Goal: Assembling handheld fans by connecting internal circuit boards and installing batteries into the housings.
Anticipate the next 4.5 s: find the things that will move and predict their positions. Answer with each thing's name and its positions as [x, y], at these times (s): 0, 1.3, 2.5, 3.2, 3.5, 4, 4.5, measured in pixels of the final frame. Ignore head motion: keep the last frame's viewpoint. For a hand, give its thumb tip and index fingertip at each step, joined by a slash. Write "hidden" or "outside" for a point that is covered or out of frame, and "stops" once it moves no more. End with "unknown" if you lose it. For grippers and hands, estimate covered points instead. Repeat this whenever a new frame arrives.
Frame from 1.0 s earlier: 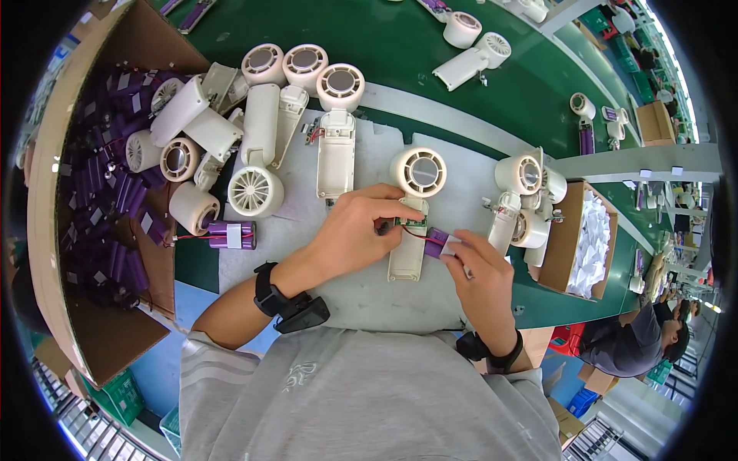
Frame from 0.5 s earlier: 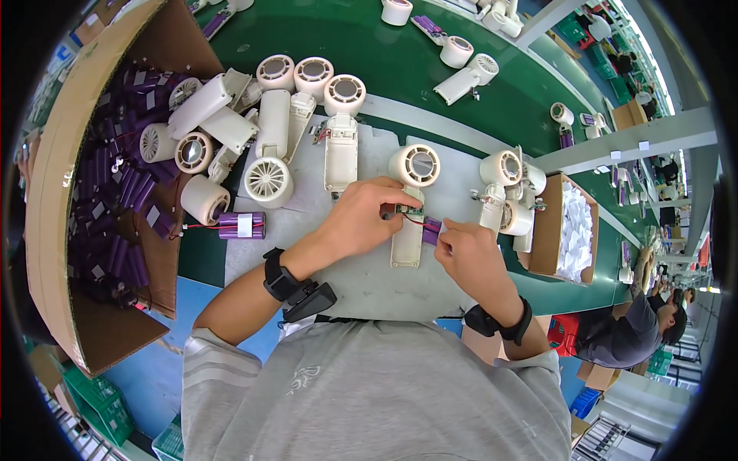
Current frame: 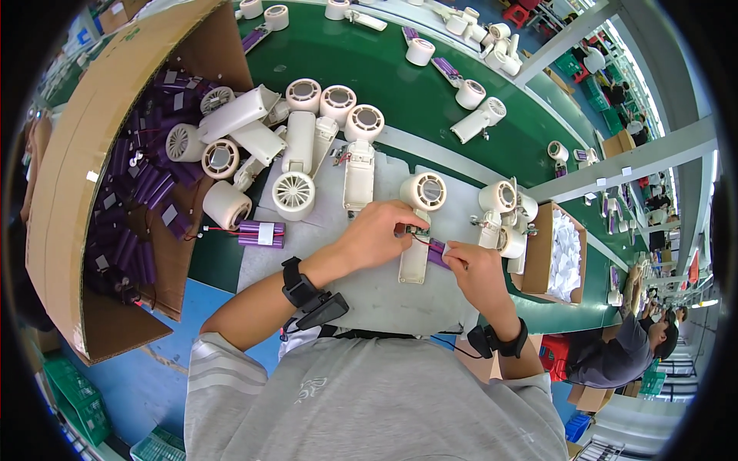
purple battery pack: [438, 252] [448, 255] [430, 250] [432, 275] [435, 275] [414, 268] [409, 265]
white handheld fan with spoked grille: [480, 119] [504, 134] [469, 191] stops
right hand: [449, 257]/[452, 256] [506, 159]/[488, 140] [440, 276]/[438, 245] [437, 307]/[415, 257] [438, 325]/[418, 265] [413, 306]/[408, 262] [408, 303]/[414, 263]

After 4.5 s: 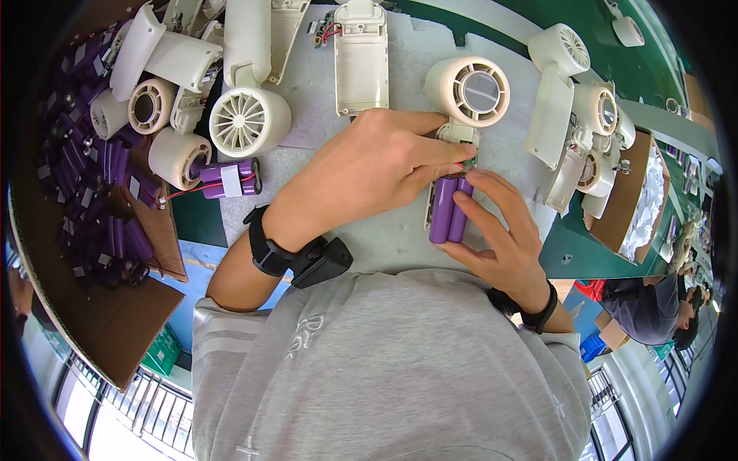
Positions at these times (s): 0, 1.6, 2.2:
white handheld fan with open housing: [460, 136] [472, 66] hidden
purple battery pack: [450, 209] [451, 126] outside
left hand: [445, 167]/[471, 149] [437, 160]/[460, 112] [445, 153]/[463, 129]
right hand: [448, 239]/[460, 193] [456, 156]/[466, 107] [547, 104]/[569, 57]

